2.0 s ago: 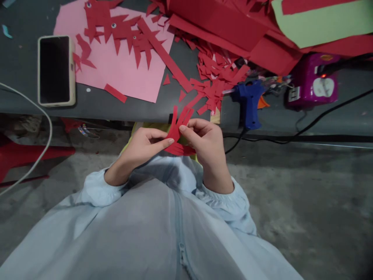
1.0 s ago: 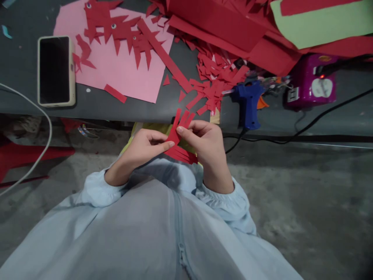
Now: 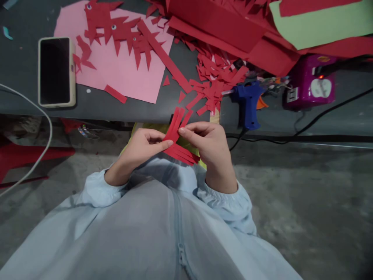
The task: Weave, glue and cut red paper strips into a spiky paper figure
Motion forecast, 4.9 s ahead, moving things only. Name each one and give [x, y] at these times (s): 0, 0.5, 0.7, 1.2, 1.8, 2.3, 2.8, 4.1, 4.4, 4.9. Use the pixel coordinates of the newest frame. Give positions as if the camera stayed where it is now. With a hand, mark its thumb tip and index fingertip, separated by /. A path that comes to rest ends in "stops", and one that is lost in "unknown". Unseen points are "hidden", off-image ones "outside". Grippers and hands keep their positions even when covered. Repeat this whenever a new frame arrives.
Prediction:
L-shaped woven red paper strips: [175, 143] [175, 145] [175, 146] [177, 148] [165, 137] [147, 87] [143, 100] [143, 102] stops
left hand: [176, 142]/[170, 149] [177, 144]/[170, 151] [176, 145]/[167, 152] [177, 147]/[169, 153] [167, 138]/[159, 146] [147, 89]/[131, 102] [133, 95]/[132, 99] [138, 111]/[141, 95] stops
right hand: [176, 131]/[179, 134] [176, 131]/[178, 135] [175, 131]/[177, 136] [168, 140]/[180, 148] [165, 102]/[172, 111] [158, 57]/[155, 66] [152, 99]/[145, 100] [147, 95]/[144, 92] stops

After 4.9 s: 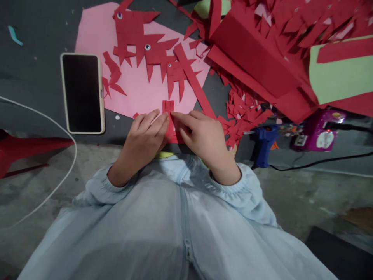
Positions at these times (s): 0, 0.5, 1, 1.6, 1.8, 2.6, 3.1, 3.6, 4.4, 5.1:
left hand: [166, 136]/[170, 119] [165, 136]/[170, 122] [165, 136]/[170, 123] [165, 136]/[169, 127] [165, 138]/[168, 127] [168, 139]/[173, 130] [166, 139]/[174, 129] [167, 139]/[174, 129] [169, 140]/[172, 128] [162, 140]/[167, 127]
right hand: [179, 124]/[171, 115] [176, 129]/[172, 114] [175, 130]/[173, 113] [176, 130]/[173, 112] [177, 129]/[173, 112] [193, 139]/[189, 136] [200, 143]/[197, 132] [198, 149]/[198, 137] [182, 143]/[174, 133] [181, 143]/[175, 133]

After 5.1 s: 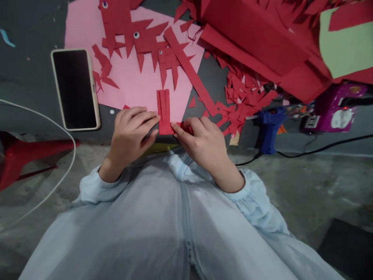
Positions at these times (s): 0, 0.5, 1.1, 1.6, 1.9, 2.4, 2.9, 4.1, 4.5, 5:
L-shaped woven red paper strips: [166, 124] [166, 123] [166, 124] [166, 125] [167, 124] [173, 125] [173, 125] [173, 128] [170, 128] [169, 128]
blue hot glue gun: [270, 126] [270, 126] [270, 126] [270, 126] [270, 126] [270, 126] [268, 115] [271, 153] [218, 149] [209, 147]
left hand: [158, 132]/[162, 119] [158, 143]/[167, 132] [158, 145]/[167, 135] [162, 146]/[169, 136] [164, 142]/[168, 132] [170, 141]/[171, 141] [168, 140]/[169, 142] [165, 145]/[169, 128] [162, 144]/[167, 128] [160, 145]/[167, 128]
right hand: [179, 134]/[172, 124] [180, 133]/[173, 124] [178, 137]/[170, 128] [178, 136]/[169, 127] [178, 135]/[169, 126] [267, 129]/[279, 123] [256, 122]/[268, 122] [240, 159]/[244, 170] [207, 160]/[206, 163] [199, 158]/[204, 166]

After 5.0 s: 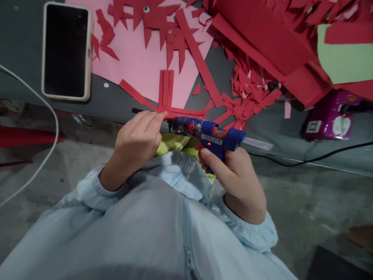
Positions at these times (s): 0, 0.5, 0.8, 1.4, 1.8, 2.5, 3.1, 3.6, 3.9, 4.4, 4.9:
blue hot glue gun: [211, 136] [212, 137] [212, 137] [212, 137] [212, 137] [278, 126] [262, 129] [260, 131] [260, 133] [259, 133] [255, 132]
left hand: [155, 131]/[165, 114] [154, 132]/[166, 115] [154, 131]/[165, 114] [155, 132]/[166, 114] [155, 132]/[166, 115] [156, 133]/[165, 122] [162, 131]/[168, 121] [162, 130]/[166, 120] [161, 129]/[165, 120] [160, 133]/[168, 120] [161, 129]/[165, 120]
right hand: [199, 150]/[203, 162] [198, 149]/[205, 164] [198, 150]/[206, 165] [198, 151]/[205, 164] [198, 151]/[204, 164] [246, 140]/[239, 153] [234, 141]/[227, 147] [231, 145]/[225, 151] [230, 145]/[224, 149] [232, 145]/[225, 151] [228, 145]/[221, 148]

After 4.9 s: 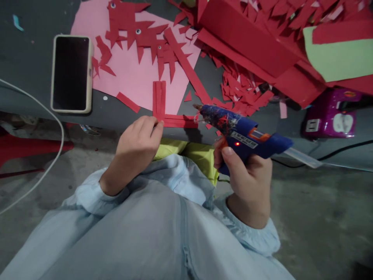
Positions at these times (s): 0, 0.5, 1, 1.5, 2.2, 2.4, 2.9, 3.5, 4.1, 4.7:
blue hot glue gun: [242, 135] [238, 134] [239, 134] [246, 134] [206, 135] [203, 134] [201, 134] [201, 135] [204, 134] [250, 126]
left hand: [157, 135]/[161, 126] [155, 135]/[161, 123] [157, 133]/[163, 121] [158, 133]/[165, 120] [153, 133]/[161, 111] [152, 134]/[161, 111] [152, 133]/[161, 111] [152, 134]/[159, 112] [153, 134]/[160, 113] [156, 133]/[163, 117]
right hand: [220, 149]/[215, 151] [216, 148]/[212, 150] [217, 148]/[213, 149] [223, 148]/[219, 150] [193, 148]/[196, 157] [189, 147]/[195, 158] [189, 146]/[197, 162] [190, 147]/[198, 164] [192, 146]/[196, 157] [225, 140]/[220, 151]

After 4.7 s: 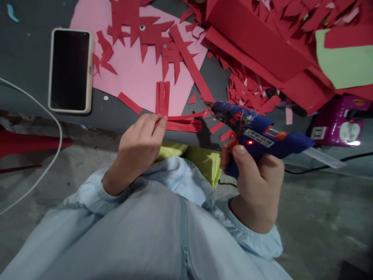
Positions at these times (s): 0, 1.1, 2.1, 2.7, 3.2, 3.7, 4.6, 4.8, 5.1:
blue hot glue gun: [257, 134] [255, 133] [256, 135] [257, 139] [257, 142] [259, 143] [256, 143] stops
left hand: [158, 135]/[165, 120] [160, 133]/[169, 119] [182, 149]/[175, 117] [178, 150]/[177, 121] [178, 149]/[181, 121] [179, 151]/[181, 120] [177, 142]/[170, 113] [177, 148]/[179, 118] [180, 148]/[170, 113]
right hand: [230, 146]/[224, 157] [231, 146]/[224, 153] [231, 147]/[225, 163] [231, 152]/[223, 158] [232, 155]/[223, 161] [234, 156]/[224, 159] [232, 155]/[223, 158] stops

